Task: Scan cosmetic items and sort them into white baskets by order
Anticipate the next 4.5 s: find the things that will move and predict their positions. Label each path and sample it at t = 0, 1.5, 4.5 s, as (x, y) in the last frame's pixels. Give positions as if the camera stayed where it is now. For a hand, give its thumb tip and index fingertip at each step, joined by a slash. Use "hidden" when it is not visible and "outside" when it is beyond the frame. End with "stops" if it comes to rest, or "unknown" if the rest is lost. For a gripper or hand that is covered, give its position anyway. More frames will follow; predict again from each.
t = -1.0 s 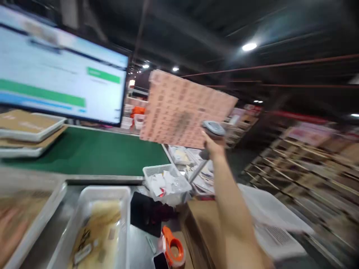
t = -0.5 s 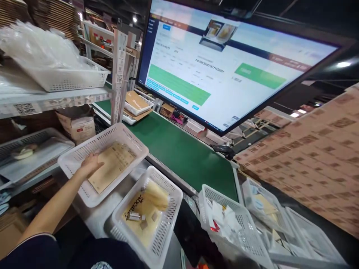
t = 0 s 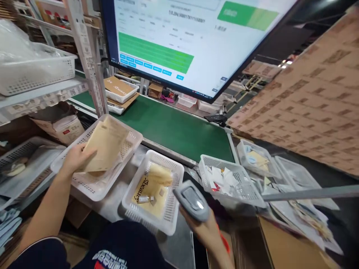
flat tan cosmetic packet: (105, 144) (156, 182) hidden
round makeup puff in sachet: hidden (100, 164) (106, 159)

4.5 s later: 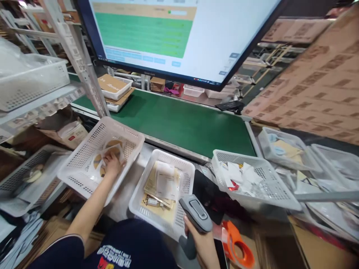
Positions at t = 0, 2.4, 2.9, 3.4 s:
gray handheld barcode scanner: (196, 214) (164, 188) (170, 194) (176, 201)
round makeup puff in sachet: (109, 163) (160, 173) (163, 186) (163, 186)
left hand: (123, 159)/(112, 153) (156, 160)/(159, 165) unknown
right hand: (180, 215)/(187, 226) (159, 198)/(162, 185) unknown

